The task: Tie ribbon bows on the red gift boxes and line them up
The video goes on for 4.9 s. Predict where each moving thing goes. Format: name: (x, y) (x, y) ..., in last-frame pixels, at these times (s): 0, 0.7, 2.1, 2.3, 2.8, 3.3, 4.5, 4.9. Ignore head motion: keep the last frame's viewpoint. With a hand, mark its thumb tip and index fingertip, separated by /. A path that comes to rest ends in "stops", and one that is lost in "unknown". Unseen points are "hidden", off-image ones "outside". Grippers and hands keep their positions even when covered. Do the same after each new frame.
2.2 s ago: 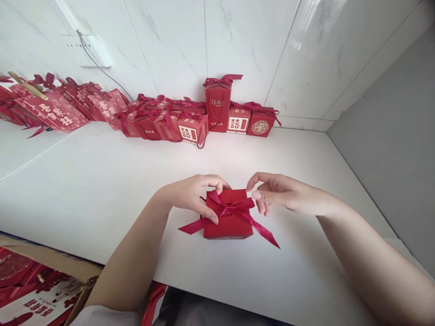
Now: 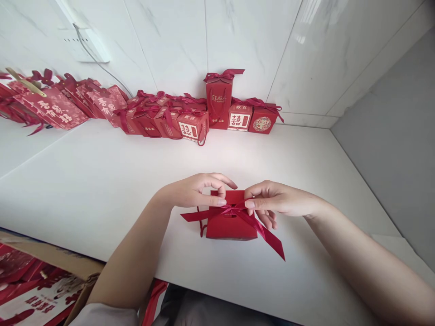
red gift box with ribbon bow and round gold emblem: (231, 216) (229, 215) (235, 171) (237, 172) (235, 167) (223, 151) (226, 155) (219, 145)
left hand: (228, 203)/(218, 207) (220, 206)/(218, 196) (225, 186)/(226, 154) (227, 190)/(225, 153) (227, 188)/(220, 153) (207, 149)/(215, 145) (213, 153)/(216, 146) (196, 142)/(216, 144)
right hand: (245, 205)/(253, 216) (248, 208)/(256, 215) (242, 189)/(254, 149) (243, 188)/(249, 151) (245, 188)/(240, 156) (236, 164)/(231, 153) (239, 170)/(234, 153) (249, 155)/(239, 147)

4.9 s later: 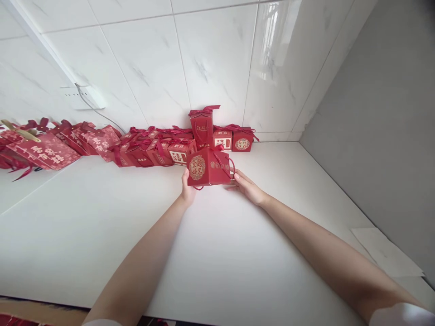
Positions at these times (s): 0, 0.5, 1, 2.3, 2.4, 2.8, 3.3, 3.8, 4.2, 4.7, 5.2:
red gift box with ribbon bow and round gold emblem: (209, 168) (224, 170) (226, 173) (224, 175) (222, 175) (208, 169) (218, 169) (212, 167) (221, 170) stops
left hand: (188, 168)/(206, 167) (205, 170)/(218, 174) (214, 177)/(218, 169) (210, 174)/(216, 172) (208, 173)/(214, 172) (199, 168)/(217, 173) (202, 169)/(218, 174) (198, 168)/(221, 172) (203, 169)/(225, 175) (204, 169)/(227, 178) (204, 169)/(228, 179)
right hand: (235, 174)/(226, 167) (239, 171)/(223, 174) (238, 173)/(231, 162) (236, 173)/(230, 174) (237, 174)/(229, 174) (237, 174)/(224, 174) (232, 179)/(220, 173) (234, 170)/(225, 175) (225, 189)/(240, 159) (226, 188)/(237, 161) (226, 189)/(237, 162)

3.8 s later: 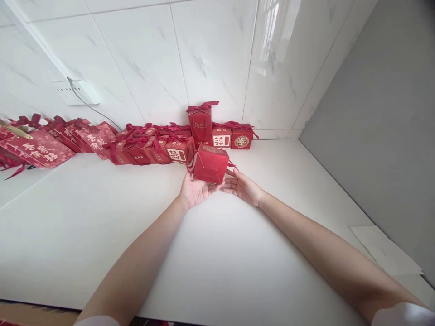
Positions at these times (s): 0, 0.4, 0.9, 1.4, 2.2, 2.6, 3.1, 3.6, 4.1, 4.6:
red gift box with ribbon bow and round gold emblem: (211, 165) (219, 168) (221, 169) (222, 170) (222, 171) (221, 172) (220, 172) (220, 172) (219, 171) (223, 172)
left hand: (196, 166)/(219, 170) (202, 167)/(224, 174) (203, 167)/(226, 177) (202, 167)/(227, 177) (202, 167)/(227, 179) (202, 167)/(227, 179) (203, 167)/(228, 176) (210, 172)/(226, 173) (209, 171)/(221, 169) (216, 176)/(217, 161)
right hand: (233, 168)/(224, 173) (224, 188)/(239, 157) (225, 186)/(236, 159) (225, 187)/(236, 160) (220, 199)/(237, 159) (220, 195)/(237, 160) (220, 195)/(233, 162) (220, 193)/(231, 163) (221, 193)/(229, 164) (236, 171)/(232, 163)

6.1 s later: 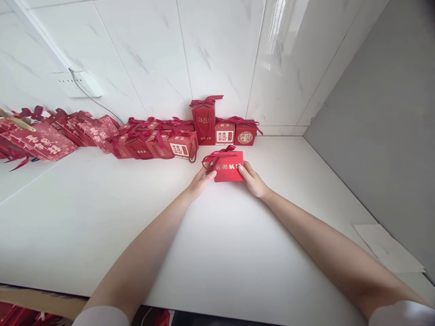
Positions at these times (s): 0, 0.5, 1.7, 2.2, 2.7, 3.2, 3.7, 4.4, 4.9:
red gift box with ribbon bow and round gold emblem: (228, 167) (220, 160) (225, 168) (224, 165) (224, 165) (224, 164) (224, 165) (223, 161) (223, 166)
left hand: (217, 172)/(221, 157) (206, 164)/(205, 159) (213, 170)/(213, 164) (210, 168)/(213, 162) (210, 168)/(214, 161) (210, 167)/(214, 161) (211, 167)/(214, 160) (207, 163)/(207, 158) (215, 167)/(215, 156)
right hand: (240, 165)/(234, 162) (235, 172)/(233, 161) (237, 170)/(232, 159) (234, 174)/(232, 159) (234, 173)/(232, 159) (234, 173)/(232, 160) (234, 173)/(231, 160) (232, 177)/(239, 153) (234, 175)/(232, 158)

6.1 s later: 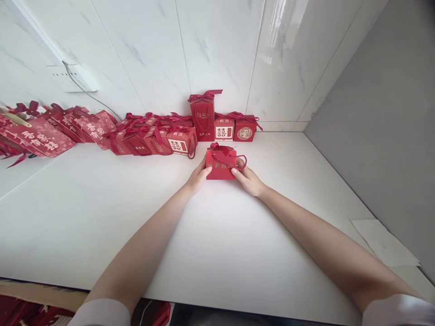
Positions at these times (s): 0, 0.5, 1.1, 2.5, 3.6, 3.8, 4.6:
red gift box with ribbon bow and round gold emblem: (221, 163) (213, 157) (222, 160) (223, 165) stops
left hand: (212, 166)/(214, 151) (199, 157)/(210, 156) (206, 161)/(210, 156) (214, 171)/(216, 155) stops
right hand: (233, 169)/(227, 157) (231, 174)/(230, 154) (230, 176)/(238, 148) (234, 169)/(230, 153) stops

